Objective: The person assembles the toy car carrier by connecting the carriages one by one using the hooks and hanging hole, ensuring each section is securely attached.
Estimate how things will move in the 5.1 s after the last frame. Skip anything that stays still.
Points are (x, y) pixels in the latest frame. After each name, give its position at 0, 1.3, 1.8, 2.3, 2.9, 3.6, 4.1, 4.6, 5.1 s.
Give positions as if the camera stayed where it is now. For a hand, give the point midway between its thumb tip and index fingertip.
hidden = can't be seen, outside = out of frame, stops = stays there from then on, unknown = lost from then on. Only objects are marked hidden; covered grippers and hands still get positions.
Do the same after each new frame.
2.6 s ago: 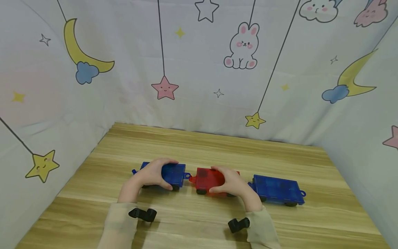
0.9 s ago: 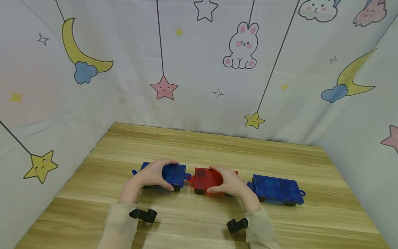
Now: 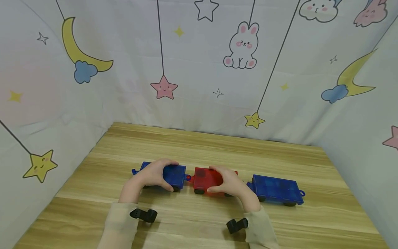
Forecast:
left hand: (175, 175) (174, 175) (185, 167) (200, 162) (215, 164) (221, 176) (221, 179) stops
right hand: (204, 176) (205, 175) (215, 170) (233, 165) (253, 169) (258, 183) (257, 183) (255, 182) (254, 182)

